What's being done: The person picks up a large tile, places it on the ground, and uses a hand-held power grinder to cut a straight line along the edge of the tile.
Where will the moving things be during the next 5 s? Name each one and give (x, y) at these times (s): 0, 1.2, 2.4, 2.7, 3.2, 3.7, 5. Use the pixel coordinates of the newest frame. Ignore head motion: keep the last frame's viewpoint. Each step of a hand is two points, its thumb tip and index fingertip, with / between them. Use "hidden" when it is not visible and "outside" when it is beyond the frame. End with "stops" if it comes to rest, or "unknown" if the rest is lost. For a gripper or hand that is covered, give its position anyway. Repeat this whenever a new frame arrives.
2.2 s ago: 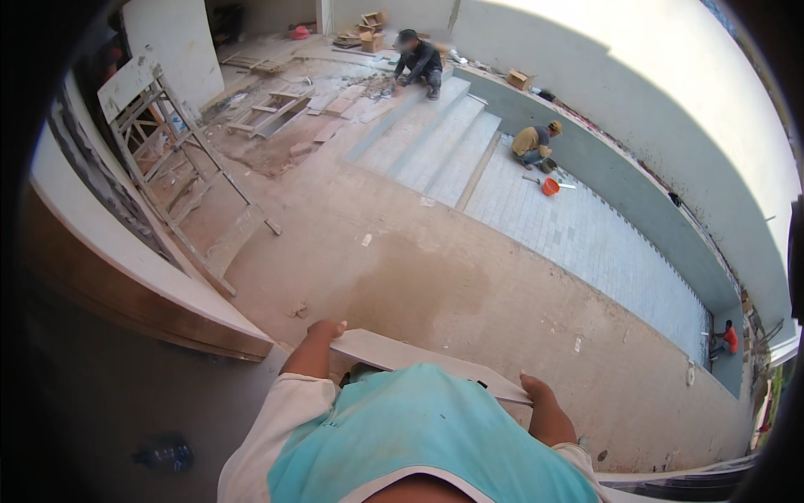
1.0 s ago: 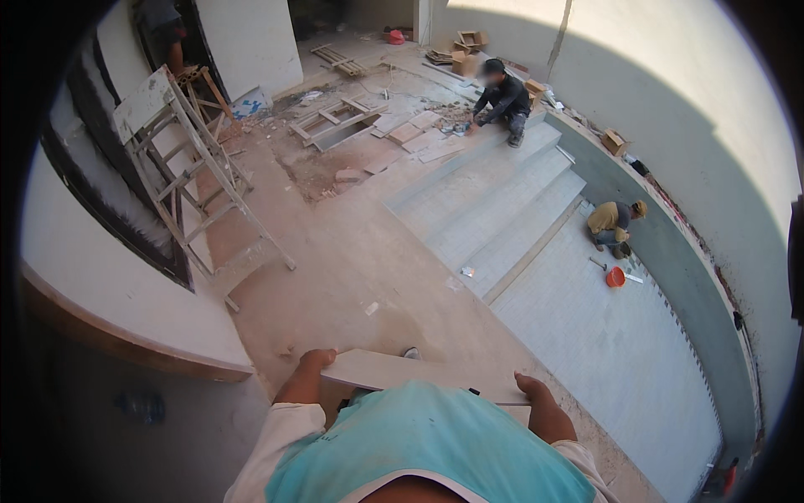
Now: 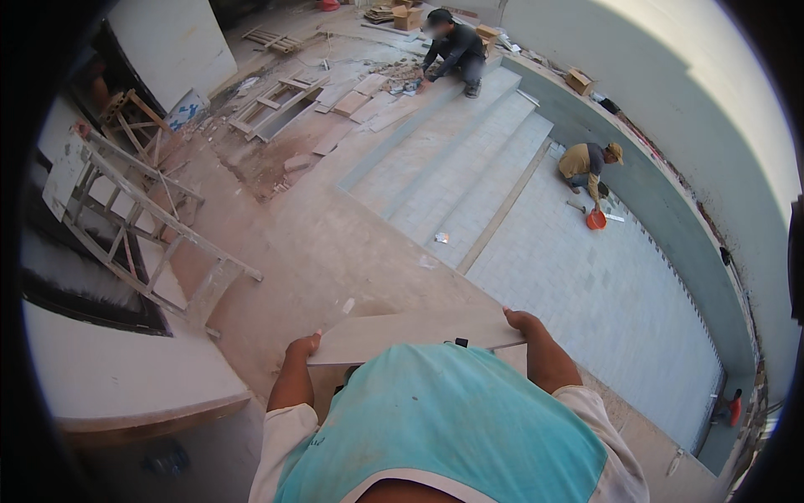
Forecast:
large beige ceramic tile: (418, 331) hidden (405, 333) (402, 334) (406, 335) (408, 335) hidden

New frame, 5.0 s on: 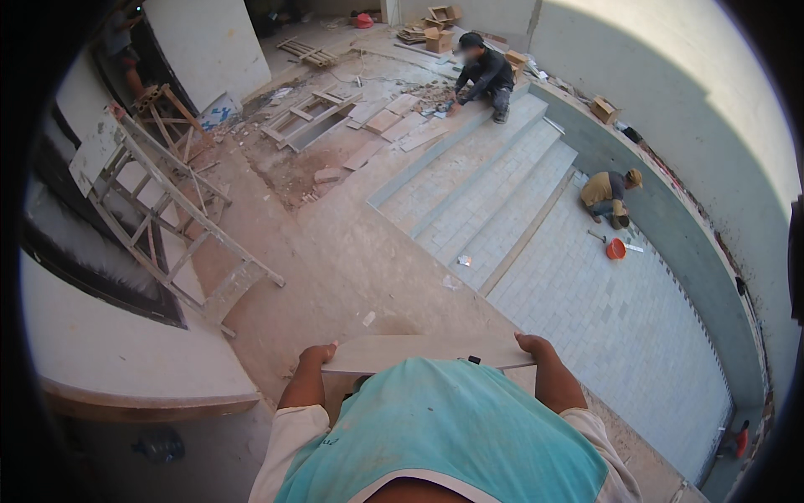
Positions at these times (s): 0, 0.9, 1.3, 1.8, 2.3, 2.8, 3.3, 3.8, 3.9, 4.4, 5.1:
large beige ceramic tile: hidden (431, 350) (422, 348) (424, 344) (416, 343) (426, 343) (422, 342) (424, 343) (422, 342) (442, 346) (451, 348)

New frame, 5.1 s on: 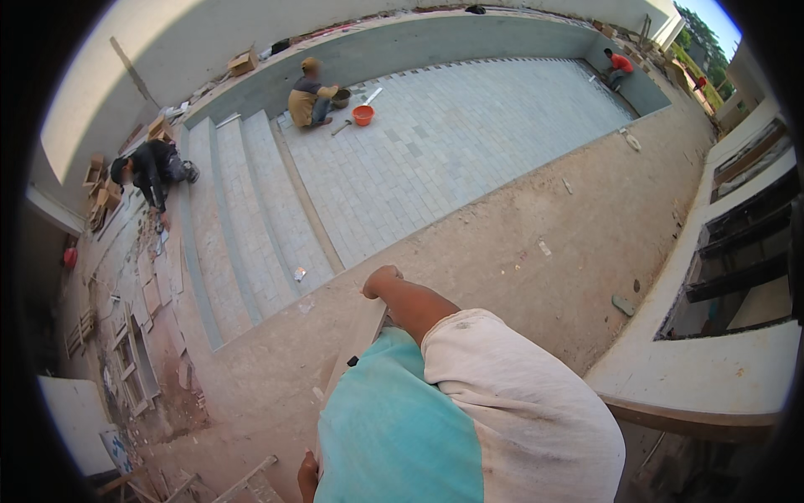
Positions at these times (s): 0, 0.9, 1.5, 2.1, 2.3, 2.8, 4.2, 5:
large beige ceramic tile: (345, 356) (344, 355) (344, 355) (344, 357) (341, 360) (337, 370) (344, 369) (347, 363)
left hand: (304, 450)/(321, 458) (308, 448)/(319, 456) (311, 451)/(316, 458) (314, 453)/(315, 459) (317, 458)/(317, 462) (309, 451)/(320, 461) (322, 444)/(330, 455) unknown
right hand: (373, 291)/(379, 291) (360, 294)/(376, 287) (371, 291)/(376, 291) (370, 291)/(377, 289) (365, 291)/(376, 288) (360, 290)/(374, 282) (360, 279)/(375, 267) (362, 277)/(376, 266)

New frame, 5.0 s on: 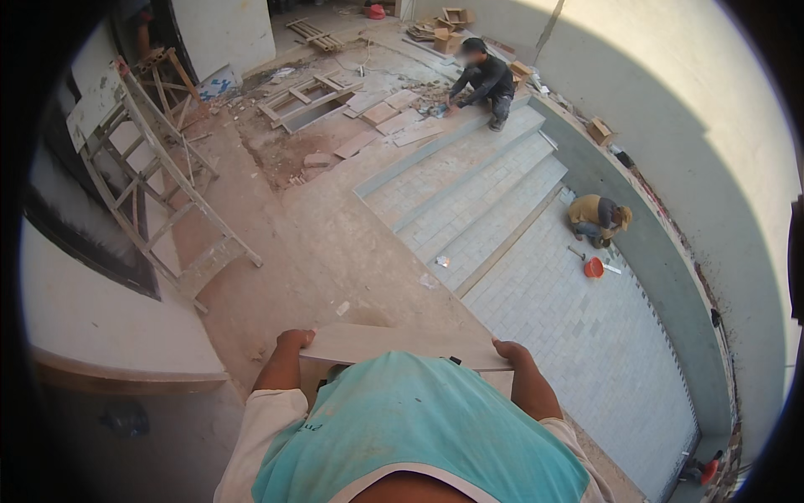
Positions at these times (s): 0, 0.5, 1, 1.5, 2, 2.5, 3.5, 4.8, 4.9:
large beige ceramic tile: (403, 341) (404, 341) (405, 341) (406, 340) (404, 338) (404, 338) (406, 339) (403, 319) (404, 317)

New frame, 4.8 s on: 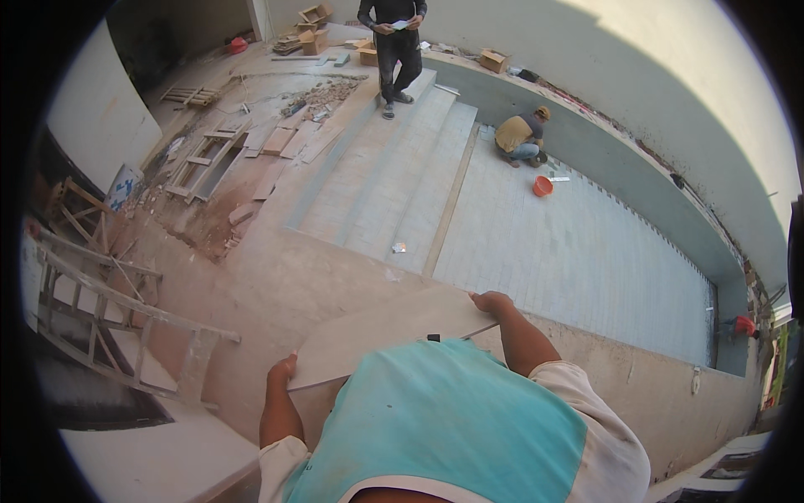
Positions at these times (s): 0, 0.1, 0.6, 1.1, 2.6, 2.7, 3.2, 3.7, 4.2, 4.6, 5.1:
large beige ceramic tile: (387, 329) (388, 327) (365, 291) (337, 255) (274, 157) (270, 152) (267, 118) (279, 97) (289, 86) (298, 79) (313, 71)
left hand: (296, 351)/(289, 364) (294, 342)/(287, 357) (283, 306)/(276, 323) (261, 258)/(253, 276) (233, 160)/(225, 173) (233, 154)/(226, 167) (231, 120)/(224, 132) (237, 108)/(230, 121) (251, 105)/(246, 118) (264, 95)/(264, 107) (303, 80)/(314, 86)
right hand: (472, 294)/(486, 300) (472, 294)/(487, 301) (451, 254)/(469, 266) (425, 227)/(442, 244) (331, 140)/(344, 155) (327, 133)/(339, 148) (320, 104)/(328, 118) (329, 78)/(338, 88) (331, 61)/(343, 67) (333, 55)/(345, 58) (318, 53)/(329, 53)

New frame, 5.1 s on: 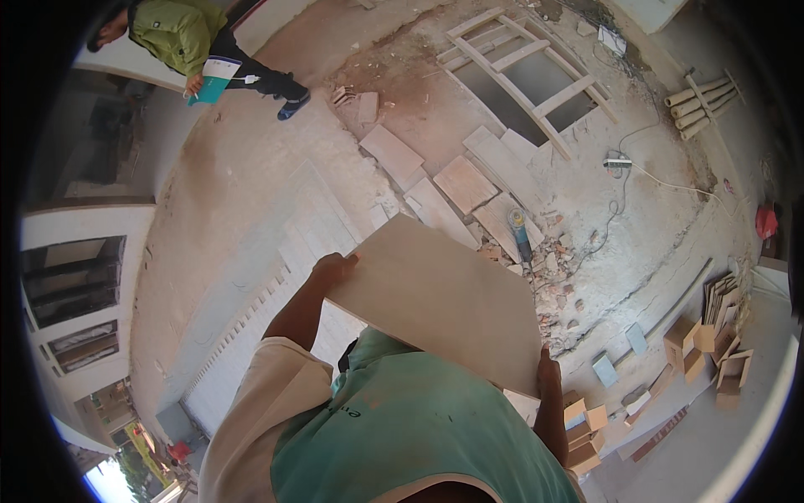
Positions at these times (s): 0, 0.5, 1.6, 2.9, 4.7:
large beige ceramic tile: (440, 299) (432, 299) (435, 217) (445, 189) hidden
left hand: (357, 256)/(342, 269) (335, 309)/(327, 330) (364, 260)/(373, 278) (404, 233)/(384, 215) unknown
right hand: (544, 345)/(540, 364) (534, 280)/(550, 303) (498, 155)/(521, 164) (442, 362)/(449, 365) (509, 246)/(525, 239)

